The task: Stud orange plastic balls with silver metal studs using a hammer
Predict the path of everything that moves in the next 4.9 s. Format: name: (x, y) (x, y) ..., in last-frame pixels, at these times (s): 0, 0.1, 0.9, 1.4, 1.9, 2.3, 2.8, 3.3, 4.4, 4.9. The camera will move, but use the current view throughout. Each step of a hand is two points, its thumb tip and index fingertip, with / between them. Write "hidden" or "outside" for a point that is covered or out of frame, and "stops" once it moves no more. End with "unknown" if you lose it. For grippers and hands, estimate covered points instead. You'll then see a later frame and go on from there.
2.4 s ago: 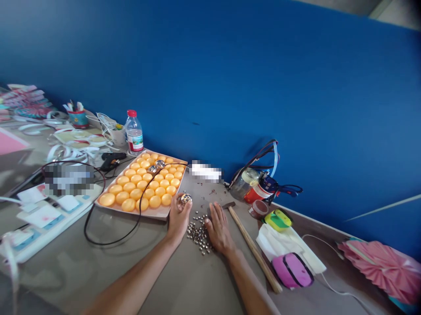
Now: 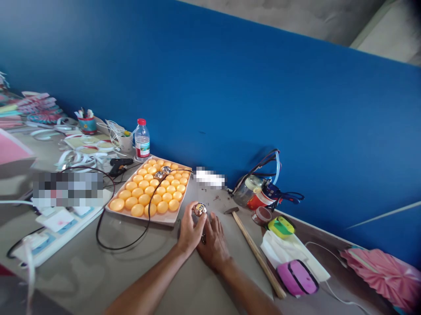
pile of silver metal studs: (205, 238) hidden hidden hidden hidden hidden (210, 216) (214, 213) stops
left hand: (202, 215)/(197, 203) (202, 215)/(197, 203) (203, 214)/(198, 204) (203, 215)/(199, 204) (202, 215)/(198, 204) (202, 214)/(197, 203) (197, 209)/(192, 200) (203, 214)/(200, 204) (205, 217)/(202, 206) (208, 218)/(205, 208)
right hand: (198, 235)/(203, 215) (200, 229)/(200, 212) (203, 211)/(205, 199) (202, 212)/(201, 215) (195, 218)/(192, 208) (208, 215)/(205, 211) (208, 225)/(216, 210) (219, 229)/(216, 224) (218, 224)/(214, 221) (223, 222)/(218, 221)

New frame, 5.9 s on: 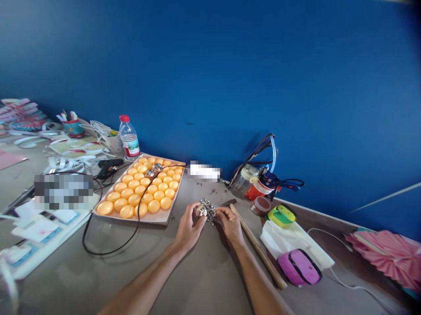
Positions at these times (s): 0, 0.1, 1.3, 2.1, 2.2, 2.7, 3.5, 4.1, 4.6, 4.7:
left hand: (203, 216)/(200, 206) (203, 217)/(201, 206) (208, 222)/(208, 209) (208, 224)/(208, 210) (208, 223)/(208, 210) (207, 225)/(209, 212) (202, 214)/(203, 205) (200, 211)/(200, 204) (196, 208)/(193, 199) (195, 209)/(193, 199)
right hand: (217, 211)/(215, 212) (217, 211)/(215, 210) (210, 217)/(209, 219) (211, 217)/(211, 221) (211, 218)/(211, 221) (209, 219)/(211, 218) (227, 210)/(227, 207) (227, 211)/(227, 206) (232, 215)/(234, 208) (233, 215)/(234, 208)

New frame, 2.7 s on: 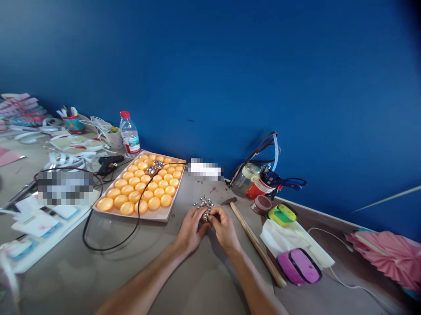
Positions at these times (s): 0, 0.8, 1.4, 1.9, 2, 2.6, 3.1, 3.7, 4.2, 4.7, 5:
orange ball with silver studs: (205, 216) (202, 209) (199, 207) (195, 204) (195, 204) (197, 206) (198, 205) (202, 208) stops
left hand: (207, 223)/(209, 210) (202, 212)/(203, 203) (200, 208)/(200, 202) (196, 206)/(193, 197) (196, 206)/(193, 197) (198, 207)/(196, 196) (199, 207)/(198, 197) (203, 211)/(202, 200) (205, 213)/(205, 202) stops
right hand: (210, 217)/(211, 216) (228, 208)/(227, 205) (227, 210)/(228, 204) (232, 213)/(235, 206) (233, 214)/(235, 206) (217, 215)/(214, 204) (216, 213)/(212, 213) (219, 211)/(214, 212) (217, 213)/(211, 211) (222, 213)/(216, 211) (221, 210)/(219, 210)

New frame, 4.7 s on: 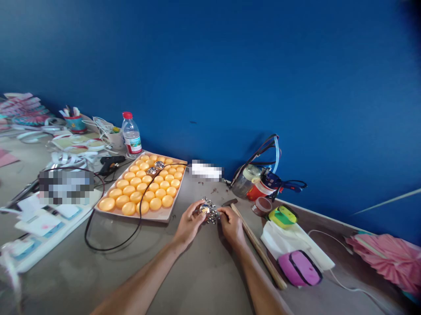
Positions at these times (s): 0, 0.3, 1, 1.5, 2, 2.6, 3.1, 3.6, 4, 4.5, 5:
left hand: (205, 212)/(205, 203) (207, 214)/(207, 204) (208, 215)/(208, 205) (208, 216)/(208, 205) (208, 217)/(209, 206) (209, 216)/(209, 206) (206, 212)/(205, 204) (208, 214)/(208, 207) (209, 217)/(209, 207) stops
right hand: (222, 214)/(217, 212) (222, 212)/(220, 211) (215, 216)/(215, 216) (214, 215)/(214, 216) (213, 217)/(214, 218) (216, 213)/(218, 216) (218, 218)/(214, 214) (218, 213)/(217, 213) (214, 217)/(214, 216) stops

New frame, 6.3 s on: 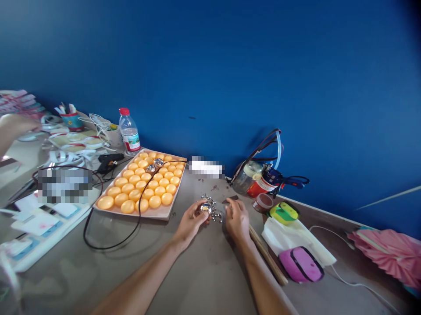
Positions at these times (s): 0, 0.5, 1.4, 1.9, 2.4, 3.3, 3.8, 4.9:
hammer with wooden handle: (257, 239) (258, 241) (243, 246) (245, 247) (247, 245) (257, 238) stops
left hand: (209, 212)/(208, 202) (197, 203)/(205, 201) (200, 204)/(202, 199) (203, 206)/(203, 199) (204, 208)/(204, 199) (202, 206)/(200, 197) (203, 207)/(202, 198) (212, 218)/(211, 205)
right hand: (228, 207)/(226, 199) (239, 211)/(235, 204) (226, 210)/(217, 202) (227, 210)/(220, 204) (228, 209)/(221, 206) (237, 209)/(234, 203) (224, 212)/(219, 213) (217, 212)/(217, 213)

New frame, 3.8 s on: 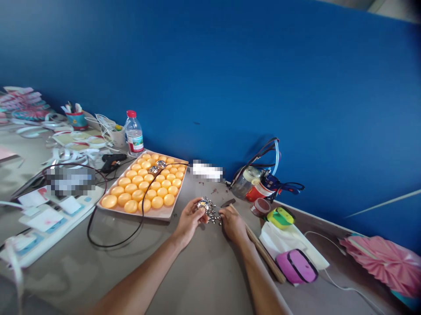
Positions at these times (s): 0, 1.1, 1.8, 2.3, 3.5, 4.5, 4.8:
orange ball with silver studs: (201, 207) (209, 215) (209, 216) (209, 216) (201, 207) (199, 207) (198, 204)
hammer with wooden handle: (256, 241) (256, 241) (256, 241) (256, 241) (253, 239) (237, 239) (253, 236)
left hand: (205, 209)/(203, 200) (213, 219)/(212, 207) (211, 222)/(214, 210) (210, 222)/(213, 211) (204, 207)/(203, 200) (202, 206)/(202, 201) (200, 204)/(199, 198)
right hand: (224, 215)/(219, 215) (218, 214)/(218, 215) (216, 216)/(217, 218) (213, 217)/(216, 218) (237, 210)/(233, 206) (221, 212)/(216, 218) (236, 206)/(232, 201)

